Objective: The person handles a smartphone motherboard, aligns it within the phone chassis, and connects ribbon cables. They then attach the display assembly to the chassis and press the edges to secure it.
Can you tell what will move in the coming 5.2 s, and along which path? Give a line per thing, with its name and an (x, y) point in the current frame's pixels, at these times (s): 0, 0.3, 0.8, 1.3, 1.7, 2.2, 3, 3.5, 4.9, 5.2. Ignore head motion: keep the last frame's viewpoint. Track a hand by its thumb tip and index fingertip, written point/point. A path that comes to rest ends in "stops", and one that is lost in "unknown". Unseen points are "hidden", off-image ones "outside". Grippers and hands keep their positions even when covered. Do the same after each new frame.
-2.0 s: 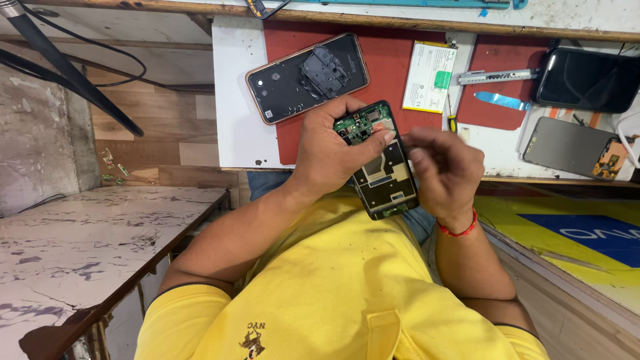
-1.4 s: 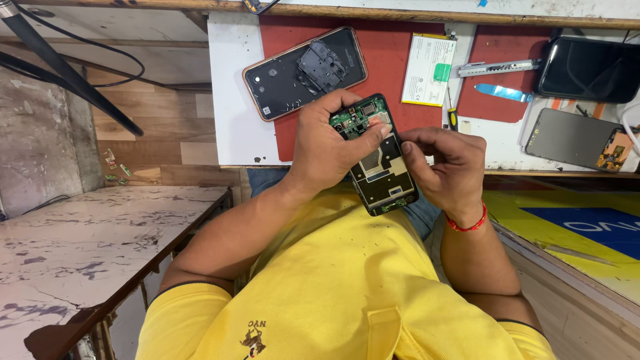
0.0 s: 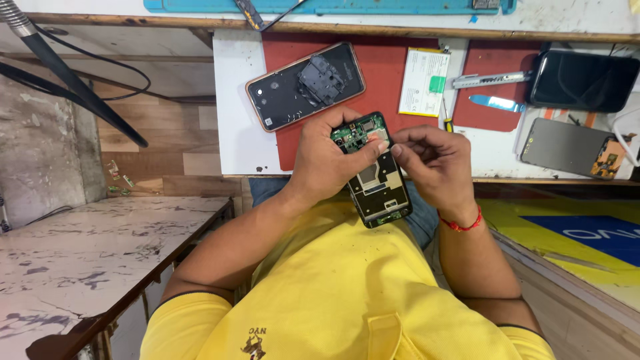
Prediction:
open phone chassis with green motherboard: (372, 170) (374, 170) (375, 172) (378, 169) (379, 168) (379, 145) (394, 136) (386, 127) (362, 133) (359, 133)
left hand: (384, 144)/(369, 132) (376, 140)/(372, 132) (386, 141)/(379, 131) (389, 142)/(385, 133) (391, 143)/(387, 133) (368, 137)/(376, 125) (325, 134)/(319, 125) (329, 91)/(309, 61) outside outside
right hand: (397, 147)/(396, 139) (405, 146)/(399, 137) (400, 148)/(398, 136) (402, 151)/(402, 140) (403, 150)/(402, 140) (415, 131)/(416, 109) (430, 113)/(446, 85) (427, 105)/(432, 76) (401, 120)/(416, 84) (394, 123)/(426, 80)

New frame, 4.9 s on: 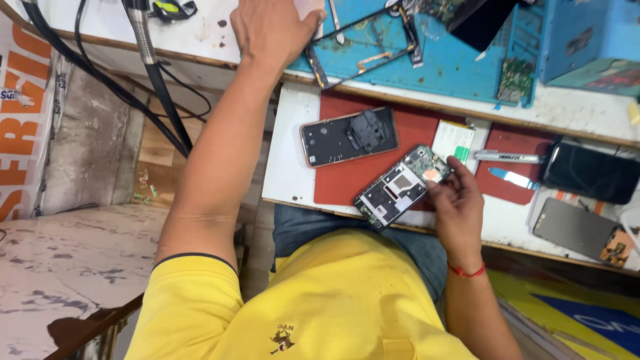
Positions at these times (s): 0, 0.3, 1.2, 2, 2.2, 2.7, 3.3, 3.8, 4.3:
open phone chassis with green motherboard: (403, 186) (401, 186) (416, 178) (416, 178) (416, 178) (416, 178) (418, 177) (407, 173) (435, 161)
display panel with silver back and orange ribbon cable: (310, 14) (308, 4) outside (509, 157) (520, 159) (502, 161) (587, 184) (560, 185) (574, 197)
left hand: (319, 16)/(288, 6) outside outside (431, 163)/(439, 140) (413, 191)/(426, 167) (442, 208)/(446, 194) (427, 203)/(428, 171) (412, 204)/(418, 164) (427, 183)/(435, 148)
right hand: (432, 182)/(448, 156) (425, 184)/(458, 154) (455, 179)/(480, 157) (492, 199)/(475, 156) (496, 194)/(487, 152) (470, 204)/(465, 154) (492, 191)/(579, 187) (492, 211)/(552, 185) (522, 222)/(567, 192)

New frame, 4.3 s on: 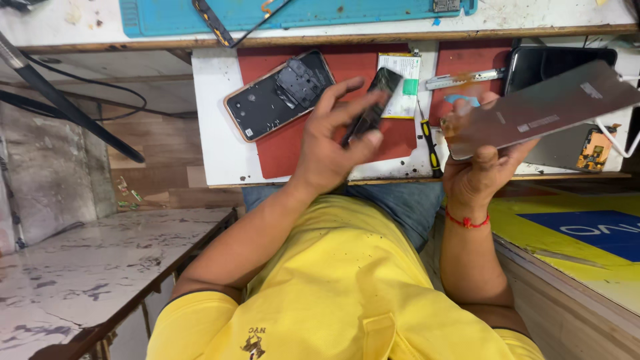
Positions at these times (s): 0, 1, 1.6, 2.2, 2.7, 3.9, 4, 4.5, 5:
open phone chassis with green motherboard: (370, 110) (340, 101) (295, 102) (291, 107) (291, 109) (322, 128) (319, 137) (314, 112) (308, 105)
display panel with silver back and orange ribbon cable: (540, 110) (438, 104) (404, 82) (374, 87) (358, 105) (394, 107) (406, 119) (482, 68) (389, 95)
left hand: (374, 136)/(374, 93) (334, 106)/(329, 60) (295, 106)/(287, 64) (300, 118)/(292, 70) (294, 114)/(282, 68) (307, 122)/(305, 74) (305, 128)/(303, 82) (304, 124)/(294, 68) (307, 118)/(291, 72)
right hand: (484, 154)/(534, 106) (381, 177)/(446, 97) (356, 170)/(409, 79) (349, 174)/(382, 69) (346, 188)/(370, 86) (369, 171)/(412, 78) (375, 171)/(420, 87) (410, 161)/(470, 74) (359, 178)/(402, 74)

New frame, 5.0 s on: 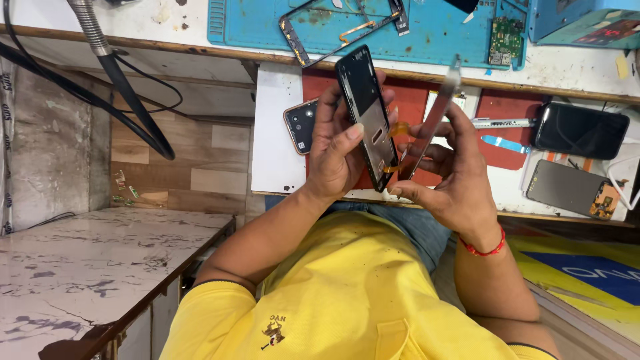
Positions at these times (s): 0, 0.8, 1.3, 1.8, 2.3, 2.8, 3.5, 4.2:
open phone chassis with green motherboard: (368, 118) (368, 117) (367, 120) (366, 121) (362, 119) (353, 119) (358, 121) (355, 125)
display panel with silver back and orange ribbon cable: (432, 120) (411, 123) (406, 110) (390, 114) (389, 115) (382, 107) (370, 116) (371, 115)
left hand: (358, 130)/(349, 86) (361, 130)/(351, 87) (360, 132)/(351, 89) (361, 132)/(351, 89) (357, 132)/(343, 87) (338, 118)/(344, 90) (368, 112)/(341, 78) (360, 111)/(330, 83)
right hand: (392, 192)/(446, 103) (391, 200)/(421, 107) (394, 189)/(412, 98) (389, 194)/(404, 104) (386, 194)/(401, 103) (389, 180)/(398, 110) (390, 171)/(390, 127) (403, 162)/(403, 159)

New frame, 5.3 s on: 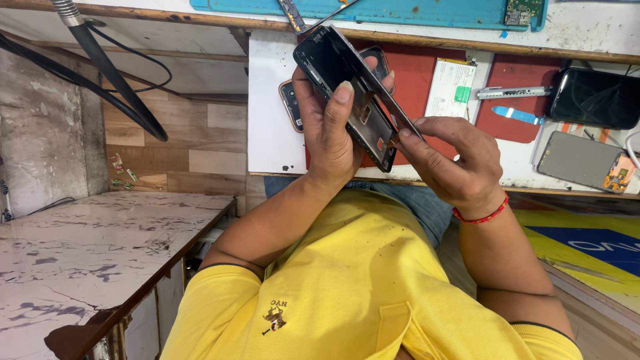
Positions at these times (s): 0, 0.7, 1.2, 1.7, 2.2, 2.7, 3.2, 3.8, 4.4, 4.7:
open phone chassis with green motherboard: (347, 100) (348, 102) (358, 97) (358, 93) (371, 96) (381, 95) (383, 86) (388, 90) stops
display panel with silver back and orange ribbon cable: (378, 86) (363, 89) (369, 89) (374, 87) (388, 82) (400, 78) (406, 68) (409, 72) stops
left hand: (344, 87)/(327, 57) (352, 91)/(323, 58) (375, 96)/(334, 63) (380, 86)/(337, 56) (382, 77)/(346, 51) (395, 75)/(358, 47) (397, 65)/(361, 36) (399, 80)/(366, 37) (405, 84)/(369, 46) (401, 79)/(369, 43)
right hand: (401, 140)/(403, 133) (397, 149)/(392, 145) (392, 129)/(378, 109) (397, 115)/(394, 103) (415, 115)/(409, 101) (423, 112)/(422, 96) (429, 113)/(435, 105) (440, 130)/(440, 118) (429, 125)/(441, 119) (433, 124)/(429, 104)

